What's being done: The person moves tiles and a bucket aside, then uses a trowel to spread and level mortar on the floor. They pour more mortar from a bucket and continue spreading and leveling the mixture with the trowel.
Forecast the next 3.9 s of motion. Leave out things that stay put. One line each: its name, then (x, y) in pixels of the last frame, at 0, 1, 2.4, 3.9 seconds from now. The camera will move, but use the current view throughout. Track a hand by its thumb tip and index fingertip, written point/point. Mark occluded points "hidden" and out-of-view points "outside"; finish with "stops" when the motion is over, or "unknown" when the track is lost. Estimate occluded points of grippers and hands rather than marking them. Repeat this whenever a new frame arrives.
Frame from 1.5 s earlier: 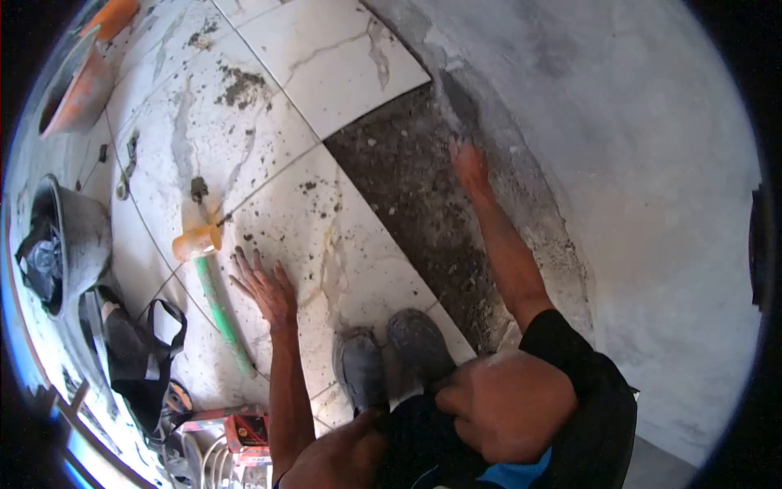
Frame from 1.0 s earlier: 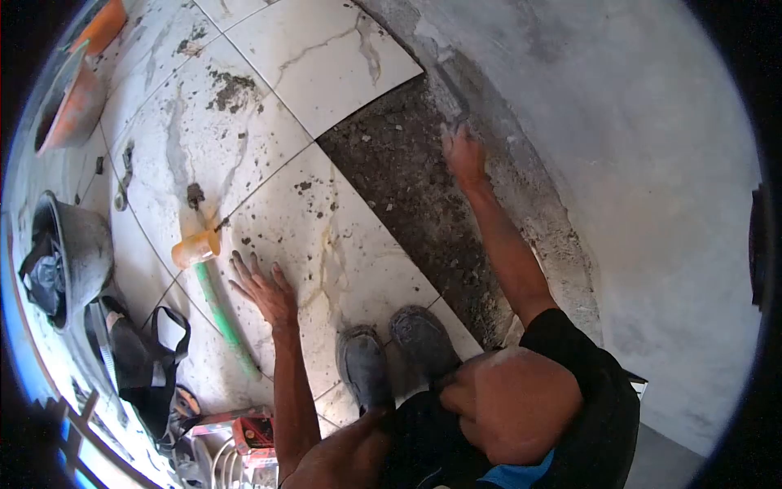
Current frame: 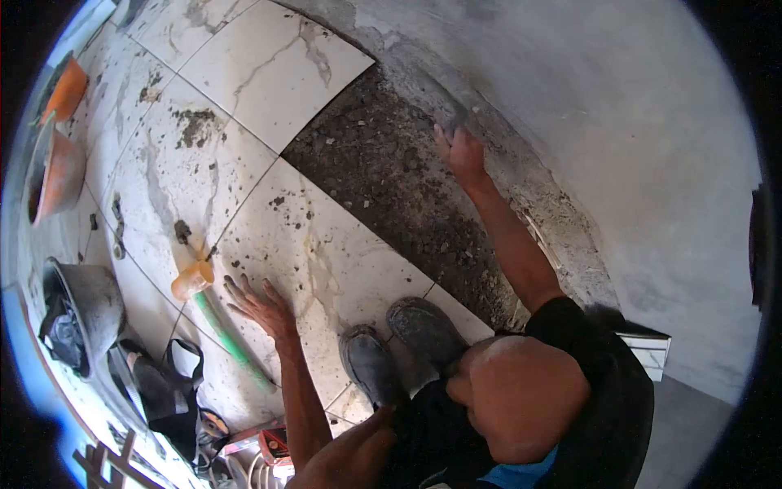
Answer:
steel trowel with wooden handle: (448, 110) (454, 135) hidden (510, 258)
left hand: (264, 282)/(242, 276) (265, 281)/(240, 276) (471, 231)/(476, 210) outside
right hand: (436, 137)/(450, 133) (450, 155)/(465, 156) (511, 262)/(516, 253) (514, 288)/(521, 282)

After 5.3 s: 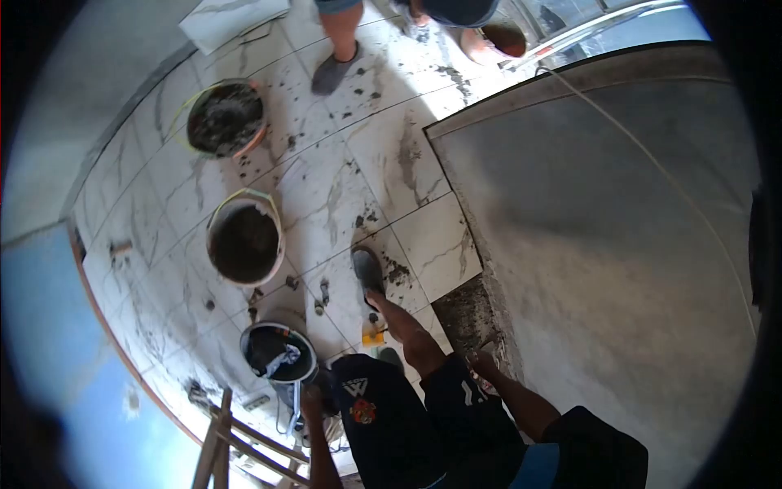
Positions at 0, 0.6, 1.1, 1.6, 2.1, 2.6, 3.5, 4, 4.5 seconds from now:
orange bucket with yellow handle: (227, 119) (227, 119) (227, 119) (268, 137) (425, 309) (439, 423) (471, 335) (468, 345) (468, 359)
left hand: (315, 387)/(307, 384) (195, 154)/(185, 165) (197, 82)/(203, 93) (242, 105)/(239, 123) (448, 340)/(431, 356) (514, 465)/(515, 472) (502, 328)/(496, 322) (490, 338)/(483, 334) (495, 358)/(489, 357)
right hand: (466, 358)/(470, 360) (431, 324)/(431, 328) (381, 379)/(384, 375) (428, 449)/(430, 450) (440, 368)/(435, 367) (451, 401)/(444, 388) (504, 370)/(501, 368) (504, 379)/(499, 375) (487, 393)/(480, 392)

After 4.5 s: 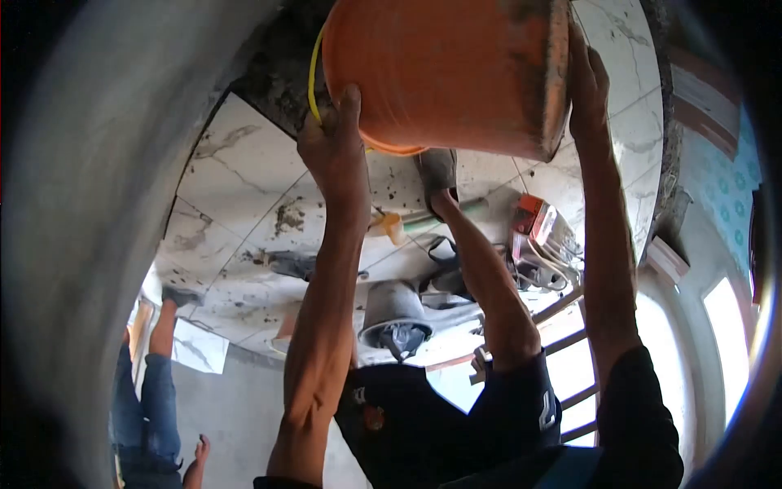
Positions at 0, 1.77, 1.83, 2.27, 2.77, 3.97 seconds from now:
orange bucket with yellow handle: (445, 73) (391, 46) (403, 46) (434, 94) (335, 261) (227, 296)
left hand: (347, 125)/(350, 141) (278, 62)/(296, 66) (280, 63)/(295, 66) (453, 199)/(437, 184) (334, 384)/(325, 376) (234, 341)/(224, 336)

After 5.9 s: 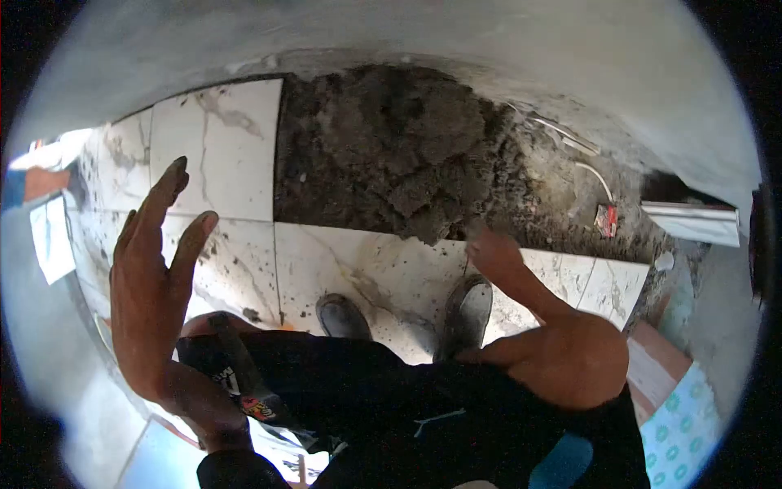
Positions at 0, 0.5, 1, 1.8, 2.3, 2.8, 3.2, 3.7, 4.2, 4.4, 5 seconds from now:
steel trowel with wooden handle: (462, 214) (412, 167) (362, 146) (343, 74) (485, 86) (476, 171) (576, 216) (451, 213) (526, 210) (526, 213) (450, 173)
left hand: (199, 218)/(176, 168) (115, 313)/(80, 276) (103, 354)/(72, 327) (82, 374)/(56, 361) (82, 373)/(52, 346) (127, 366)/(90, 318) (259, 430)/(155, 337) (252, 386)/(195, 323) (240, 396)/(197, 346) (238, 386)/(197, 330) (241, 393)/(190, 338)
right hand: (471, 248)/(480, 238) (404, 209)/(409, 190) (396, 189)/(393, 162) (376, 130)/(378, 110) (508, 151)/(518, 134) (485, 200)/(492, 190) (568, 261)/(580, 244) (476, 264)/(487, 259) (530, 259)/(539, 258) (520, 255)/(514, 254) (478, 198)/(470, 212)

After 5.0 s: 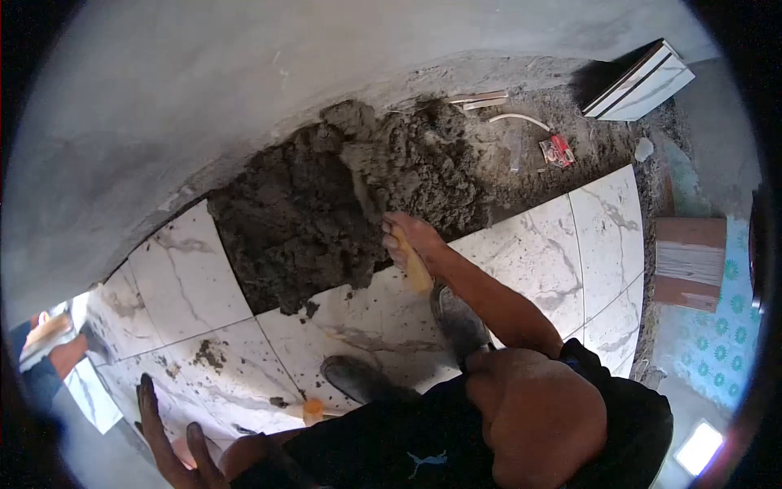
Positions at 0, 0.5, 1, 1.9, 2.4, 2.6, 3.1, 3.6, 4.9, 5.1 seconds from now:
steel trowel with wooden handle: (370, 204) (492, 192) (514, 183) (514, 183) (514, 183) (514, 183) (543, 184) (359, 169) (419, 233) (328, 282)
bunch of thin tile offcut strips: (479, 99) (479, 99) (470, 103) (605, 148) (649, 172) stops
curved white cable piece: (520, 117) (520, 117) (520, 117) (520, 117) (519, 133) (613, 137) (626, 147) stops
left hand: (197, 430)/(153, 393) (247, 388)/(213, 335) (249, 347)/(212, 297) unknown
right hand: (389, 212)/(390, 228) (518, 224)/(517, 224) (489, 117)/(488, 99) unknown

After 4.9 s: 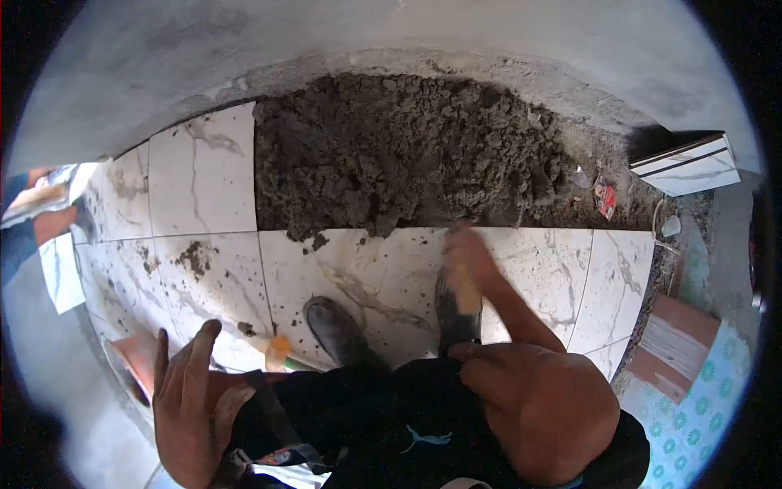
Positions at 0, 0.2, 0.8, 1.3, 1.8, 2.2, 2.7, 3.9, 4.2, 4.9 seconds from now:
steel trowel with wooden handle: (450, 208) (346, 222) (457, 198) (530, 212) (541, 207) (488, 160) (461, 136) (434, 159) (462, 170) (414, 156)
left hand: (240, 398)/(201, 352) (238, 401)/(197, 355) (293, 414)/(243, 328) (293, 453)/(252, 324) (270, 440)/(215, 316) (253, 458)/(181, 348) (236, 439)/(178, 355) (226, 419)/(211, 402) (212, 409)/(186, 367) (170, 306)/(154, 283)
right hand: (449, 239)/(441, 236) (380, 265)/(379, 251) (469, 226)/(467, 220) (535, 246)/(531, 242) (546, 232)/(542, 236) (506, 187)/(498, 188) (489, 163)/(480, 169) (450, 199)/(462, 175) (480, 222)/(489, 211) (414, 184)/(432, 177)

